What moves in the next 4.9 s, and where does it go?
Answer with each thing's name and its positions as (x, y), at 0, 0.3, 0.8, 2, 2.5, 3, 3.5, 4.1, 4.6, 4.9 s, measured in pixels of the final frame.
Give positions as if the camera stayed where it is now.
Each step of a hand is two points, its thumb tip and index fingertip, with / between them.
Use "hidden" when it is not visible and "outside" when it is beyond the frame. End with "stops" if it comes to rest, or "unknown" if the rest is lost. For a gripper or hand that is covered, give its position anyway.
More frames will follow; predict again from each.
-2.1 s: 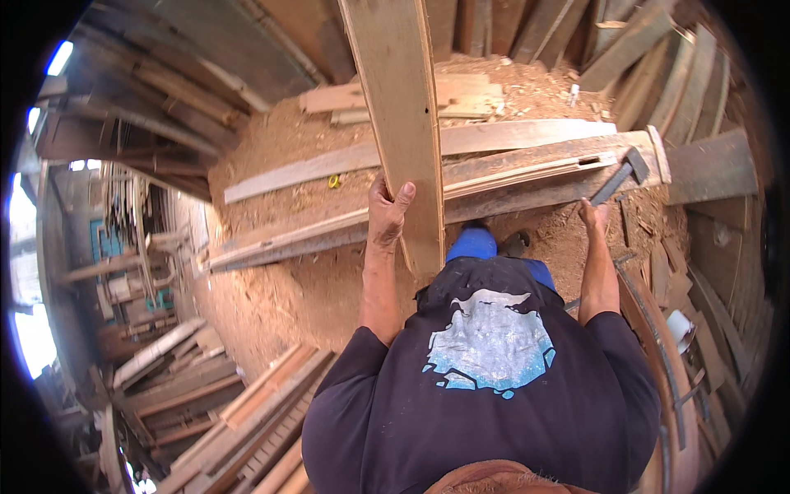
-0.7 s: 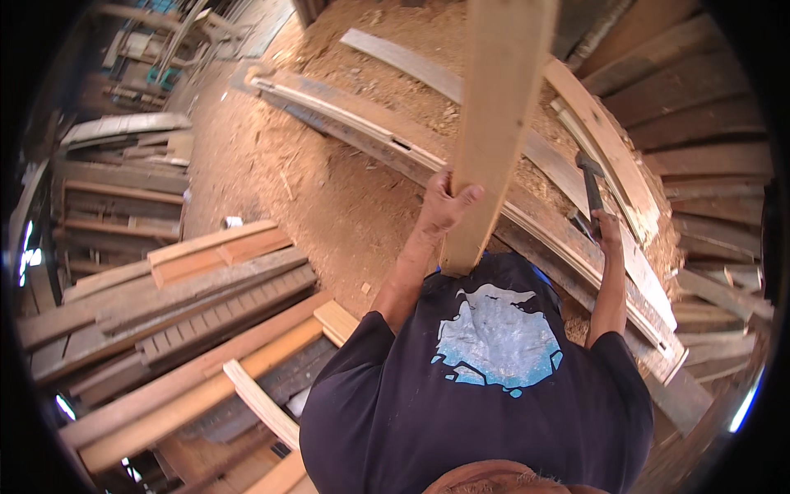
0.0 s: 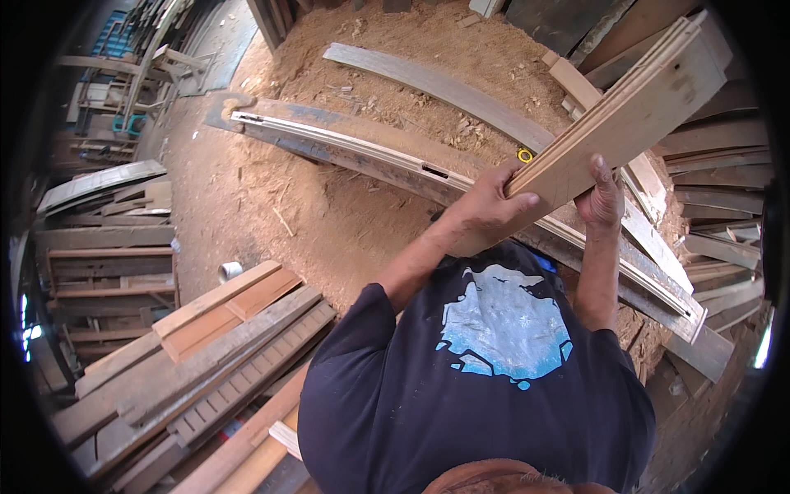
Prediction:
wide wooden plank with tenon ends: (605, 138) (609, 175) (588, 164) (430, 75) (413, 74) (433, 77) (448, 80) (509, 88) (492, 91) (417, 85)
long grooved wooden beam with mortises: (467, 185) (450, 182) (458, 182) (448, 184) (447, 182) (451, 183) (462, 185) (444, 182) (459, 184) (459, 184)
left hand: (531, 196)/(528, 170) (427, 182)/(428, 162) (431, 187)/(433, 177) (424, 166)/(430, 146) (421, 168)/(431, 148) (421, 170)/(433, 155) (433, 180)/(434, 163) stops
right hand: (600, 163)/(591, 136) (654, 183)/(657, 142) (637, 177)/(655, 132) (429, 61)/(435, 50) (394, 93)/(404, 73) (401, 121)/(420, 100) (406, 137)/(422, 114) (516, 153)/(501, 151) (463, 128)/(479, 75) (400, 120)/(412, 101)

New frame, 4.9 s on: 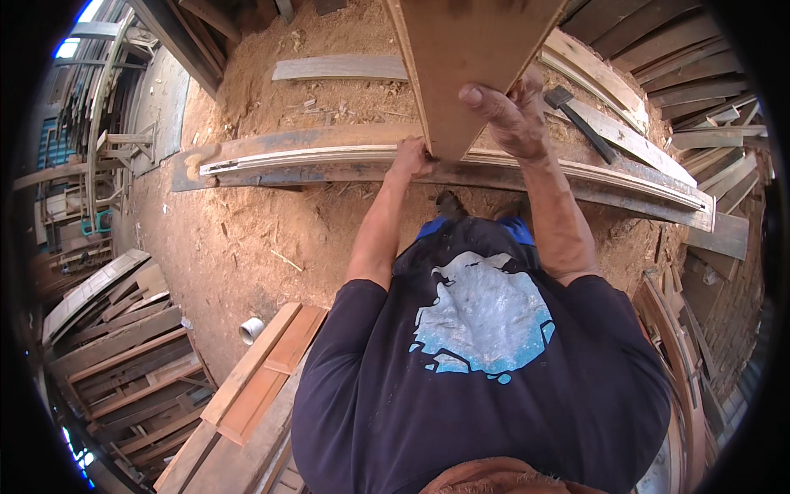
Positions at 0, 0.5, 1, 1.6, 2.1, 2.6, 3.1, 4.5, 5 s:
wide wooden plank with tenon ends: (469, 52) (454, 56) (478, 57) (465, 49) (289, 99) (310, 274) (365, 259) (304, 57) (448, 45)
long grooved wooden beam with mortises: (467, 157) (463, 155) (467, 157) (462, 160) (470, 166) (481, 172) (476, 174) (461, 157) (457, 148)
left hand: (438, 162)/(439, 142) (434, 162)/(436, 146) (438, 163)/(437, 143) (440, 162)/(436, 143) (431, 170)/(421, 150) (444, 169)/(407, 162) (438, 183)/(401, 168) (443, 147)/(412, 128) (419, 146)/(419, 115)
right hand: (464, 92)/(460, 71) (454, 105)/(454, 85) (468, 107)/(466, 83) (463, 154)/(467, 129) (446, 170)/(449, 152) (461, 178)/(450, 156) (467, 181)/(443, 159) (442, 94)/(421, 53) (457, 6)/outside

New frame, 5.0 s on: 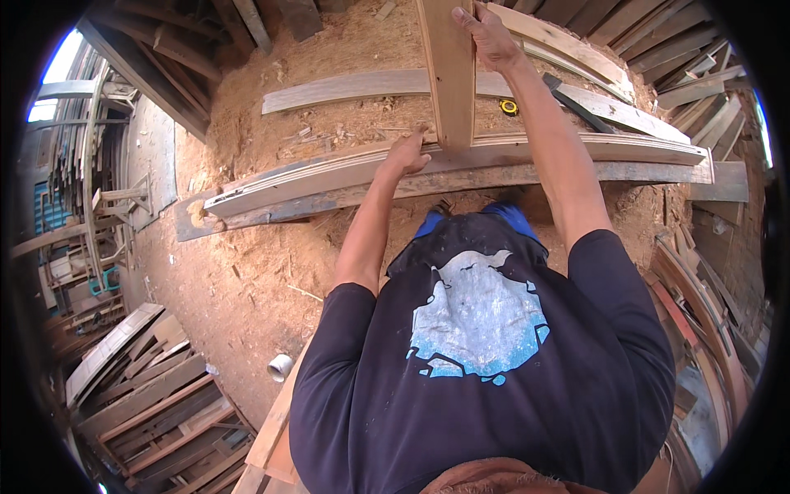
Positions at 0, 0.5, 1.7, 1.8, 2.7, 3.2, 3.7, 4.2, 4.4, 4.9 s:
wide wooden plank with tenon ends: (451, 52) (451, 49) (466, 57) (465, 57) (463, 56) (468, 55) (477, 53) (476, 66) stops
long grooved wooden beam with mortises: (467, 153) (468, 151) (478, 152) (477, 152) (480, 152) (482, 151) (484, 151) (471, 160) stops
left hand: (429, 158)/(424, 126) (450, 147)/(443, 127) (455, 152)/(443, 143) (454, 153)/(442, 143) (452, 154)/(443, 146) (455, 156)/(442, 140) (454, 158)/(446, 146) (451, 160)/(448, 146) (451, 162)/(448, 149) (450, 163)/(444, 143)
right hand: (456, 10)/(446, 0) (454, 3)/outside (472, 11)/outside (473, 11)/outside (469, 17)/(454, 8) (476, 24)/(459, 11) (490, 41)/(469, 24) (472, 157)/(481, 140) (471, 162)/(480, 147) (469, 161)/(481, 149)

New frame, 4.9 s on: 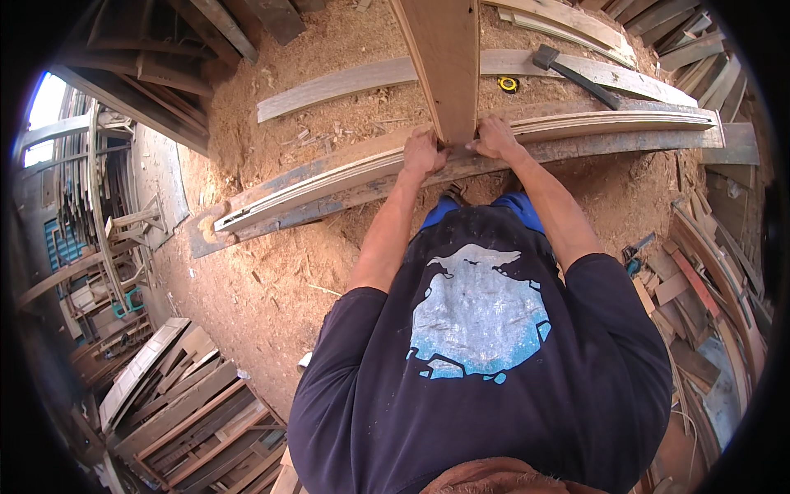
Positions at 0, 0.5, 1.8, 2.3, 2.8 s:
wide wooden plank with tenon ends: (444, 52) (457, 59) (407, 97) stops
long grooved wooden beam with mortises: (463, 149) (463, 154) (552, 160) stops
left hand: (448, 152)/(438, 132) (450, 157)/(443, 139) (409, 165)/(384, 141) (538, 239)/(530, 240) (537, 241)/(521, 245)
right hand: (467, 148)/(478, 133) (469, 154)/(475, 134) (539, 257)/(538, 261) (564, 254)/(558, 261) (541, 246)/(537, 267)

